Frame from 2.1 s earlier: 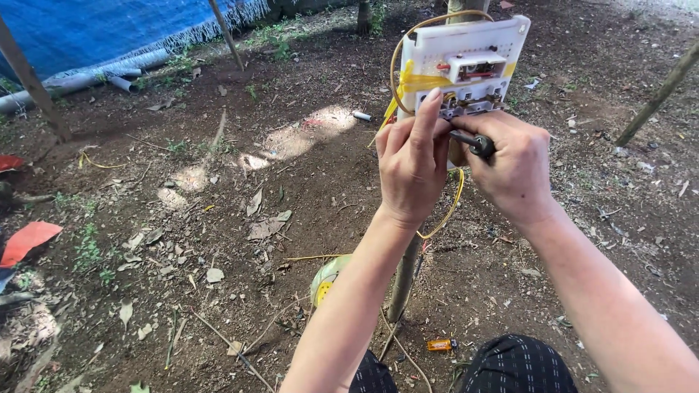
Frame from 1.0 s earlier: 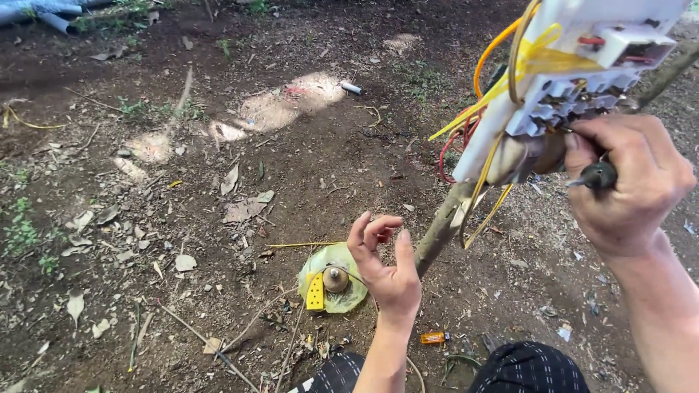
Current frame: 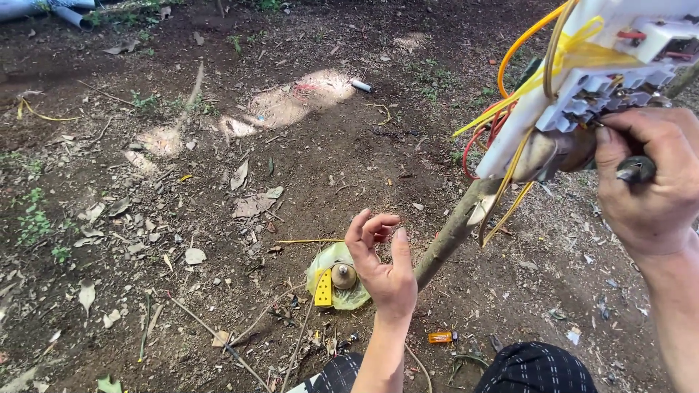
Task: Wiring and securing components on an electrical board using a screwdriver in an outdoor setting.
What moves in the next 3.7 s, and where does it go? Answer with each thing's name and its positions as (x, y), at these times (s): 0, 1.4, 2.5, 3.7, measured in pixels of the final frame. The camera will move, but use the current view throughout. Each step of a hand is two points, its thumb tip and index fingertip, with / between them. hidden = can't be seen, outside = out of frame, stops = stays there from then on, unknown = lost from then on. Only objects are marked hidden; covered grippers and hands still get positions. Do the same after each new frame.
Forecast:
black-handled screwdriver: (635, 168) (630, 158) (631, 166) (671, 185)
left hand: (399, 231)/(371, 213) (402, 229)/(374, 210) (403, 228)/(376, 208) (414, 228)/(394, 206)
right hand: (606, 125)/(614, 118) (597, 123)/(617, 126) (593, 127)/(606, 126) (675, 210)/(692, 165)

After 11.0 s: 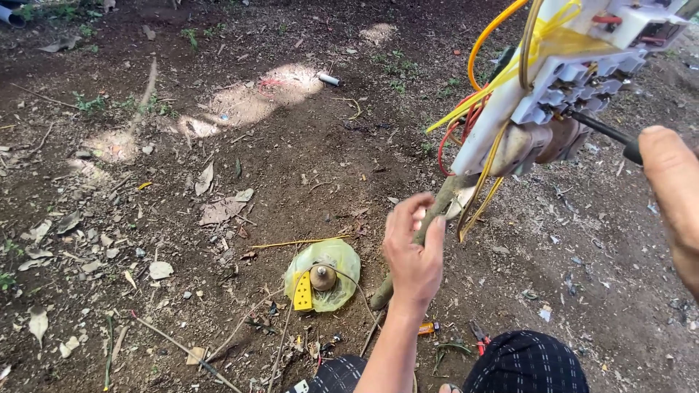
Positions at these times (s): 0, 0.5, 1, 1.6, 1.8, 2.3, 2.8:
black-handled screwdriver: (633, 147) (661, 154) (685, 155) (682, 129) (665, 132) stops
left hand: (437, 217)/(431, 200) (462, 171)/(456, 136) (462, 168)/(453, 135) (459, 168)/(454, 136) (460, 170)/(454, 136) (465, 172)/(456, 136) (467, 171)/(456, 137)
right hand: (632, 194)/(651, 132) (655, 178)/(665, 134) (676, 181)/(676, 137) (672, 158)/(685, 101) (655, 159)/(672, 102) stops

